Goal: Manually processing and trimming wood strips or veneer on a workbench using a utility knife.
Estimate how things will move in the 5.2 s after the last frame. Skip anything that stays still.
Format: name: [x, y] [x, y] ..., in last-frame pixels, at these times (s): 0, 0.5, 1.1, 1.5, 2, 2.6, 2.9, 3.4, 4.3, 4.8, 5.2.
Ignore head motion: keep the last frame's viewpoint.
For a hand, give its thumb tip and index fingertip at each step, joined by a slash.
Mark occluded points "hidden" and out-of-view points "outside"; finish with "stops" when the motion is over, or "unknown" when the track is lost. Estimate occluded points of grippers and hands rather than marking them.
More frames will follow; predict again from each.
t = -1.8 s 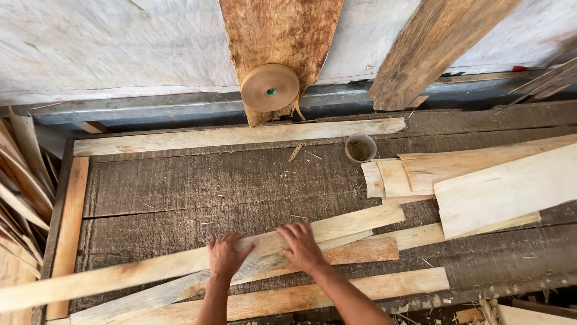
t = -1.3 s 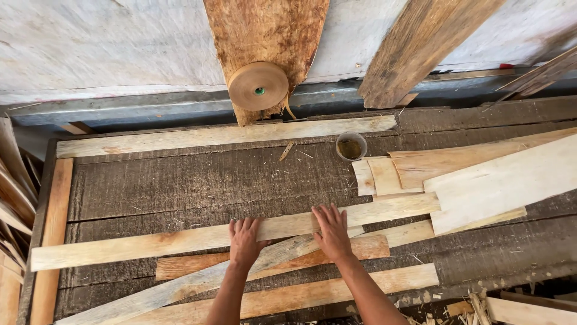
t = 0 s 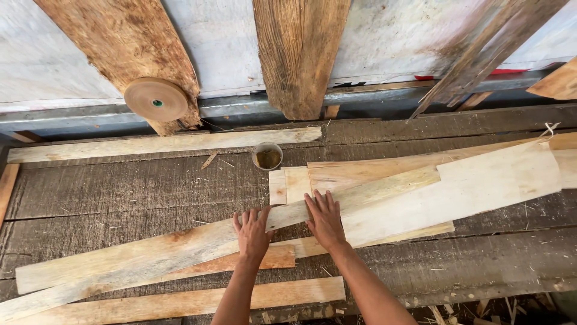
long pale veneer strip with reddish knot: [236, 228] [255, 207] [273, 184] [304, 173] [335, 162] [375, 146] [388, 140] [400, 138] [407, 135] [416, 134] [426, 131]
left hand: [272, 234]/[268, 206] [269, 221]/[261, 193] [295, 194]/[289, 169] [325, 180]/[320, 158] [351, 171]/[342, 148] [357, 161]/[352, 141] [369, 156]/[362, 135] [353, 157]/[347, 137] [359, 155]/[354, 134] [345, 156]/[337, 138] [352, 153]/[346, 135]
right hand: [307, 223]/[306, 194] [321, 206]/[317, 183] [341, 183]/[338, 160] [360, 172]/[355, 151] [376, 163]/[373, 143] [399, 152]/[396, 131] [387, 150]/[381, 131] [397, 147]/[391, 131] [384, 150]/[369, 134] [390, 148]/[375, 134] [382, 150]/[367, 135]

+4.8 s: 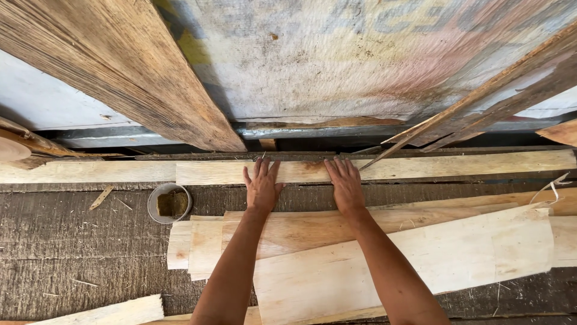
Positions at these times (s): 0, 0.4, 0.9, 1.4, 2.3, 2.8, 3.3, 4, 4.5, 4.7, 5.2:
long pale veneer strip with reddish knot: [377, 169] [390, 167] [405, 165] [406, 162] [407, 162] [412, 162] [417, 163] [424, 164] [432, 164] stops
left hand: [283, 184]/[277, 159] [294, 181]/[289, 156] [288, 180]/[284, 155] [290, 174]/[286, 151] [297, 178]/[293, 153] [299, 176]/[292, 154] [283, 177]/[263, 161] [280, 179]/[252, 162] [286, 183]/[264, 162] [290, 185]/[270, 164] [287, 181]/[264, 162]
right hand: [342, 180]/[327, 159] [332, 181]/[316, 159] [342, 176]/[329, 159] [347, 177]/[331, 154] [334, 182]/[330, 155] [344, 178]/[328, 158] [352, 178]/[338, 159] [329, 188]/[337, 166] [332, 188]/[344, 168] stops

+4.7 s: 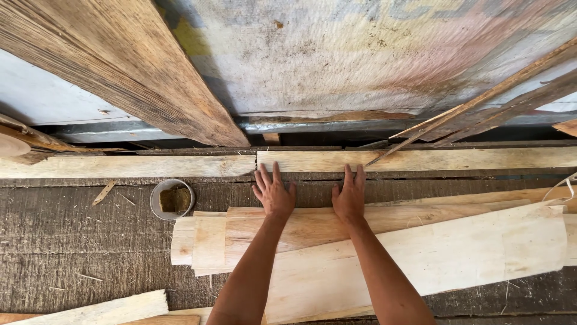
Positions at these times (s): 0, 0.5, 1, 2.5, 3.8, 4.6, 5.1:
long pale veneer strip with reddish knot: [444, 160] [444, 160] [444, 160] [444, 158] [430, 159] stops
left hand: [293, 182]/[273, 161] [291, 178]/[266, 158] [281, 175]/[260, 156] [277, 187]/[251, 170] [267, 289]/[252, 266] [235, 315]/[230, 296] [229, 314]/[230, 291]
right hand: [336, 185]/[348, 165] [336, 185]/[347, 164] [336, 184]/[349, 163] [333, 185]/[346, 161] [304, 269]/[310, 243] [274, 320]/[283, 305] [280, 303]/[283, 279]

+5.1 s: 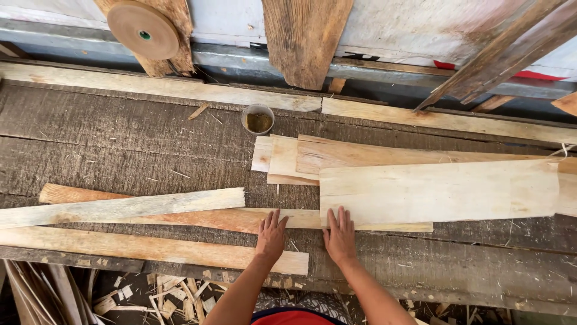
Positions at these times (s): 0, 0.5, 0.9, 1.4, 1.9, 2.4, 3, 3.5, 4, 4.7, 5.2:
long pale yellowish veneer strip: [266, 218] [267, 221] [265, 222] [272, 220] [262, 225] [271, 232] [295, 248] [317, 249] [356, 258] [415, 284] [448, 295]
wide cream veneer sheet: [442, 192] [448, 195] [451, 187] [458, 188] stops
left hand: [283, 233]/[285, 215] [267, 235]/[282, 211] [264, 235]/[278, 212] [267, 235]/[254, 221] [251, 230]/[257, 217] [253, 236]/[262, 223] [251, 252]/[267, 237] [272, 254]/[270, 229] [301, 264]/[298, 238] [324, 263]/[324, 255] [350, 266]/[352, 262]
right hand: [325, 230]/[331, 209] [324, 230]/[323, 212] [317, 206]/[316, 192] [301, 235]/[300, 212] [308, 237]/[308, 227] [300, 240]/[295, 227] [289, 255]/[296, 227] [304, 261]/[307, 234] [327, 267]/[332, 236] [371, 287]/[376, 263] [368, 271]/[368, 267]

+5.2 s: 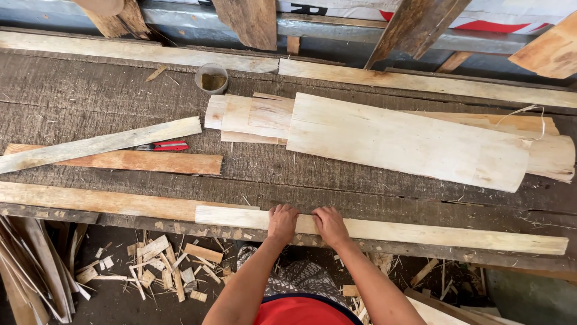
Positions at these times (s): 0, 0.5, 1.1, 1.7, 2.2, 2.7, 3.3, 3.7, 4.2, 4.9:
long pale yellowish veneer strip: [379, 231] [402, 236] [414, 236] [421, 236] [433, 236] [435, 235] [430, 237] [417, 230] [416, 225] [277, 204]
left hand: [296, 215]/[300, 211] [292, 220]/[295, 211] [296, 221]/[300, 215] [304, 226]/[309, 217] [316, 232]/[323, 221] [316, 231]/[322, 220] [266, 216]/[268, 203] [260, 218]/[255, 202] [255, 218]/[250, 202] [243, 206]/[243, 196]
right hand: [313, 217]/[313, 216] [341, 219]/[339, 218] [329, 219]/[330, 215] [325, 217]/[328, 216] [338, 219]/[342, 218] [340, 218]/[343, 217] [330, 217]/[335, 211] [307, 220]/[310, 212] [306, 220]/[311, 213] [284, 205]/[290, 197]

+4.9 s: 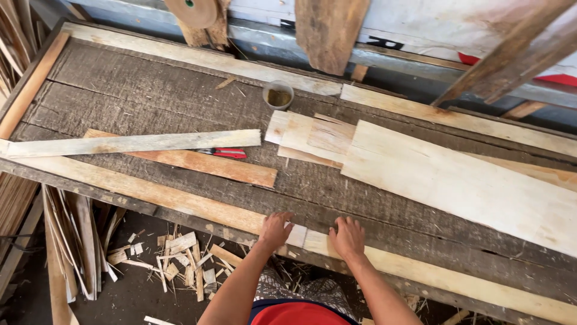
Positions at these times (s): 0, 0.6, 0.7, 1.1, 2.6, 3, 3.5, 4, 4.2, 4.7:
gray-streaked veneer strip: [128, 144] [128, 144] [128, 144] [128, 144] [127, 158] [134, 160] [138, 158] [139, 164] [137, 173] [207, 176]
short orange-brown veneer strip: [179, 158] [172, 157] [169, 156] [163, 158] [177, 156] [182, 157] [180, 156] [181, 160] [181, 163] [249, 172]
left hand: [291, 225]/[291, 214] [231, 181]/[229, 174] [225, 176]/[224, 170] [205, 166]/[203, 154] [186, 164]/[176, 174] [188, 169]/[187, 175] [186, 170]/[185, 175] [176, 168]/[178, 173] [179, 171]/[185, 179] [244, 178]/[251, 184]
right hand: [331, 231]/[337, 224] [253, 189]/[257, 166] [248, 188]/[250, 163] [237, 178]/[247, 158] [217, 180]/[221, 148] [229, 182]/[229, 159] [237, 187]/[236, 160] [244, 195]/[245, 170] [261, 192]/[256, 167] [256, 199]/[260, 165]

